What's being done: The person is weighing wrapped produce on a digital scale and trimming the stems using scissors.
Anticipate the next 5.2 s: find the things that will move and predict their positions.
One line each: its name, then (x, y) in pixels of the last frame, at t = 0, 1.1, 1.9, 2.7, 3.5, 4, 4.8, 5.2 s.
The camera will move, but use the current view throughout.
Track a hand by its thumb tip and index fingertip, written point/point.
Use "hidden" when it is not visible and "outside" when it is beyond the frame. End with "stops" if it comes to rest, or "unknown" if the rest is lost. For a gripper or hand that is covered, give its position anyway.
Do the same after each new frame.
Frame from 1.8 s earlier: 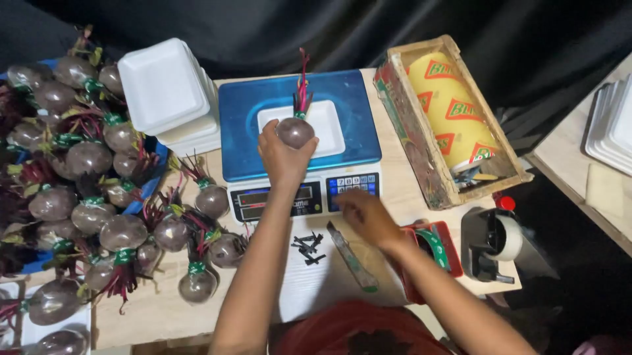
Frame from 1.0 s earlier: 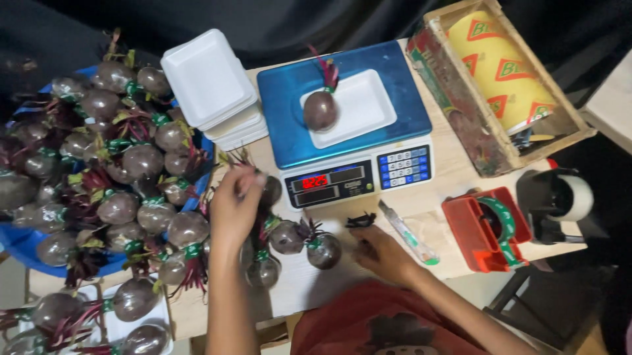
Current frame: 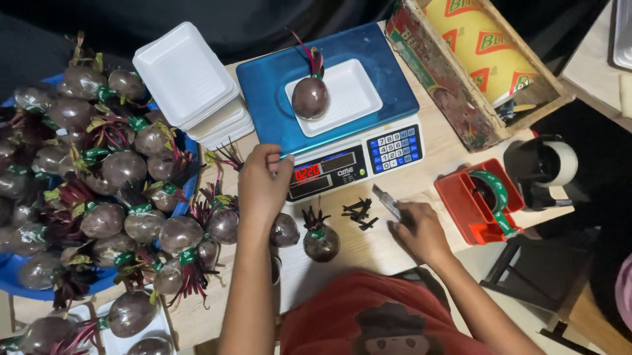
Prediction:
wrapped beet with long red stem: (310, 99) (354, 120) (379, 140) (376, 141) (373, 144) (373, 155) (341, 167) (354, 172)
green and clear utility knife: (398, 212) (479, 180) (477, 172) (471, 174) (459, 174) (443, 187) (428, 220) (467, 188)
left hand: (291, 159)/(281, 152) (344, 128)/(346, 100) (409, 149)/(364, 130) (403, 147)/(370, 136) (401, 147)/(365, 140) (398, 155)/(373, 150) (316, 174)/(337, 154) (336, 171)/(335, 147)
right hand: (395, 226)/(398, 207) (462, 175)/(461, 127) (451, 123)/(407, 100) (440, 121)/(401, 104) (423, 122)/(394, 107) (417, 143)/(396, 123) (400, 192)/(380, 180) (435, 153)/(390, 134)

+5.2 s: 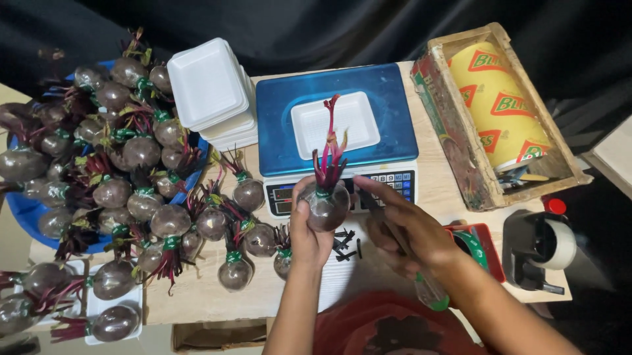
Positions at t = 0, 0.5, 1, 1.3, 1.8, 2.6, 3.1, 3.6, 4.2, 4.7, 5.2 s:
wrapped beet with long red stem: (324, 204) (327, 205) (323, 202) (326, 203) (334, 205) (311, 138) (312, 127) stops
green and clear utility knife: (407, 251) (399, 244) (395, 253) (394, 249) (389, 249) (372, 250) (362, 248) (369, 243) (370, 245) (354, 243) (353, 246)
wrapped beet with dark stems: (211, 224) (211, 224) (211, 224) (211, 224) (211, 224) (211, 224) (211, 224) (211, 224) (207, 222) (196, 222) (207, 220)
left hand: (302, 201)/(312, 177) (309, 202)/(314, 180) (312, 196)/(312, 175) (320, 198)/(315, 176) (324, 198)/(323, 183) (337, 147)/(298, 124) (335, 139)/(297, 115) (330, 157)/(288, 136) (217, 239)/(194, 228) (202, 225)/(189, 205) (217, 229)/(211, 192)
right hand: (387, 209)/(356, 179) (381, 183)/(350, 159) (371, 188)/(345, 168) (366, 186)/(342, 168) (367, 195)/(353, 178) (354, 248)/(356, 223) (357, 257)/(352, 232) (361, 251)/(351, 225) (352, 248)/(351, 225) (351, 250)/(355, 227) (341, 244)/(345, 222)

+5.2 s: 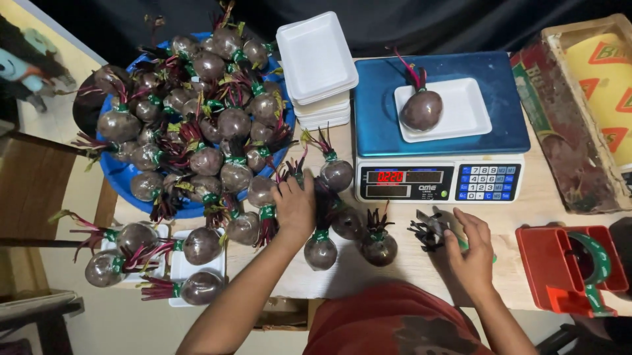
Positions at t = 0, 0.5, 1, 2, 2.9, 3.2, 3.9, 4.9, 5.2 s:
wrapped beet with dark stems: (297, 197) (361, 192) (412, 196) (470, 104) (475, 107) (475, 107) (475, 107) (473, 111) (504, 101)
left hand: (305, 208)/(306, 170) (342, 187)/(356, 158) (382, 179)/(425, 189) (394, 222)/(380, 192) (339, 207)/(334, 190) (335, 208)/(332, 194) (341, 183)/(340, 175) (323, 208)/(316, 196) (303, 240)/(303, 227)
right hand: (450, 233)/(457, 211) (450, 235)/(453, 216) (451, 246)/(452, 226) (456, 116)/(484, 85) (516, 164)/(564, 139) (514, 206)/(543, 185) (477, 223)/(490, 200) (458, 120)/(491, 89) (486, 106)/(526, 84)

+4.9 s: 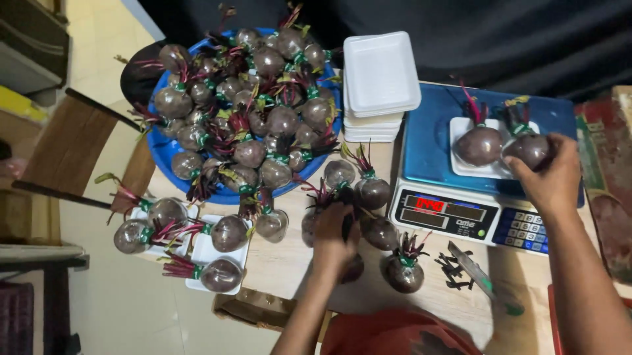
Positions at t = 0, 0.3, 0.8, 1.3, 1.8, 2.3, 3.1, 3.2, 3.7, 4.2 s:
wrapped beet with dark stems: (528, 154) (567, 151) (371, 234) (356, 238) stops
wrapped beet with green leaf: (269, 62) (269, 62) (269, 62) (269, 62) (269, 62) (269, 62) (269, 62) (269, 62) (269, 62) (257, 72)
left hand: (355, 221)/(350, 207) (330, 249)/(333, 235) (286, 209)/(289, 202) (254, 166)/(257, 160) (269, 67)/(269, 51) (284, 71)/(255, 40) (258, 37)/(244, 26) (260, 42)/(247, 29) (232, 72)/(222, 58) (265, 67)/(267, 58)
right hand: (510, 160)/(552, 136) (546, 152)/(596, 139) (361, 252)/(370, 223) (359, 263)/(360, 216) (383, 241)/(385, 208) (384, 220)/(381, 196) (324, 48)/(317, 32) (315, 42)/(306, 26) (300, 44)/(295, 29) (308, 51)/(298, 32)

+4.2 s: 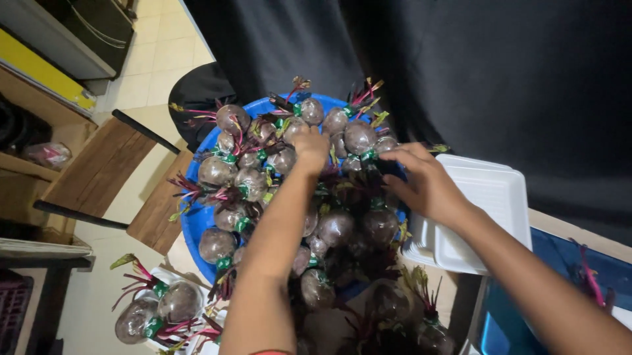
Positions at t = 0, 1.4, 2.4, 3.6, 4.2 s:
wrapped beet with green leaf: (311, 153) outside outside outside outside
left hand: (320, 145)/(324, 134) outside outside outside outside/(619, 341)
right hand: (387, 182)/(380, 160) outside outside outside outside

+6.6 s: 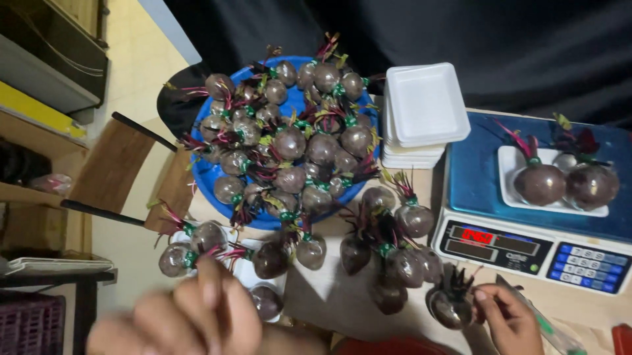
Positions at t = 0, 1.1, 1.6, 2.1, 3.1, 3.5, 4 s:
left hand: (120, 338)/(158, 348) (308, 99)/(289, 83) (261, 130)/(254, 117) (281, 91)/(272, 90) (283, 126)/(280, 107) (257, 95)/(247, 87) (260, 152)/(242, 124)
right hand: (479, 294)/(473, 297) (433, 259)/(427, 257) (421, 245)/(416, 245) (431, 252)/(425, 251) (428, 246)/(422, 244) (427, 240)/(422, 241) (422, 243)/(416, 245)

